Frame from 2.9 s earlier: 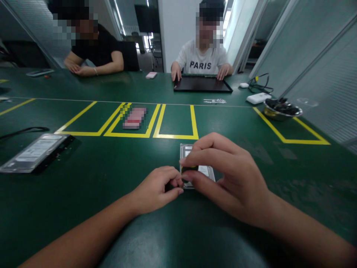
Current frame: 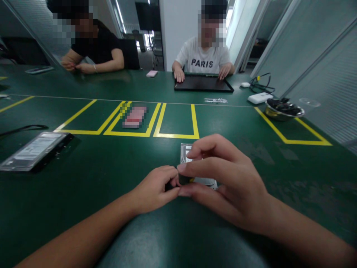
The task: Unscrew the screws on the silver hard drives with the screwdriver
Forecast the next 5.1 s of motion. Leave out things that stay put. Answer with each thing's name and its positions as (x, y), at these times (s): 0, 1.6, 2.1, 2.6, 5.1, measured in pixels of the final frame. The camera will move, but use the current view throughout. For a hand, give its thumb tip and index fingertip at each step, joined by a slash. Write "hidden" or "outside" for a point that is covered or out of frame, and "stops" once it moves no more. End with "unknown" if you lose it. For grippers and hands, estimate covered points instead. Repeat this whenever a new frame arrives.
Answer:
right hand: (186, 188)/(180, 175) (187, 185)/(179, 169) (189, 181)/(181, 170) (188, 184)/(181, 173) (194, 182)/(176, 167)

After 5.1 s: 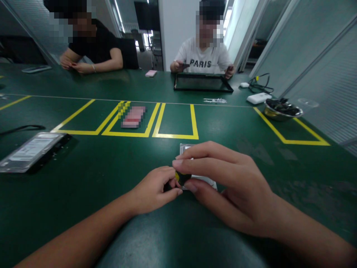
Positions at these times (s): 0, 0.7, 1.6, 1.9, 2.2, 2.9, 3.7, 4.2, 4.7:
black and yellow screwdriver: (182, 178) (182, 176) (183, 176) (183, 176) (184, 174) (184, 175) (186, 174) (186, 175) (188, 174)
right hand: (194, 183)/(175, 169) (194, 181)/(176, 169) (193, 184)/(178, 173) (193, 183)/(178, 172) (193, 183)/(179, 172) (195, 179)/(179, 167) (190, 183)/(180, 172) (191, 182)/(180, 172) (187, 185)/(187, 174)

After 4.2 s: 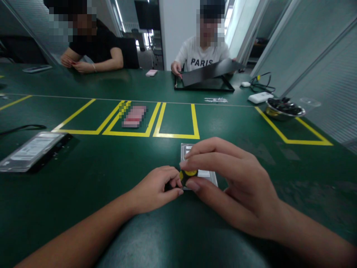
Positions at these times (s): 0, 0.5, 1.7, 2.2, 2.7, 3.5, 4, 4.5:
right hand: (193, 182)/(183, 172) (189, 186)/(189, 175) (193, 185)/(186, 175) (197, 183)/(184, 174) (189, 188)/(184, 174) (201, 180)/(180, 170) (195, 185)/(183, 169) (195, 182)/(182, 169)

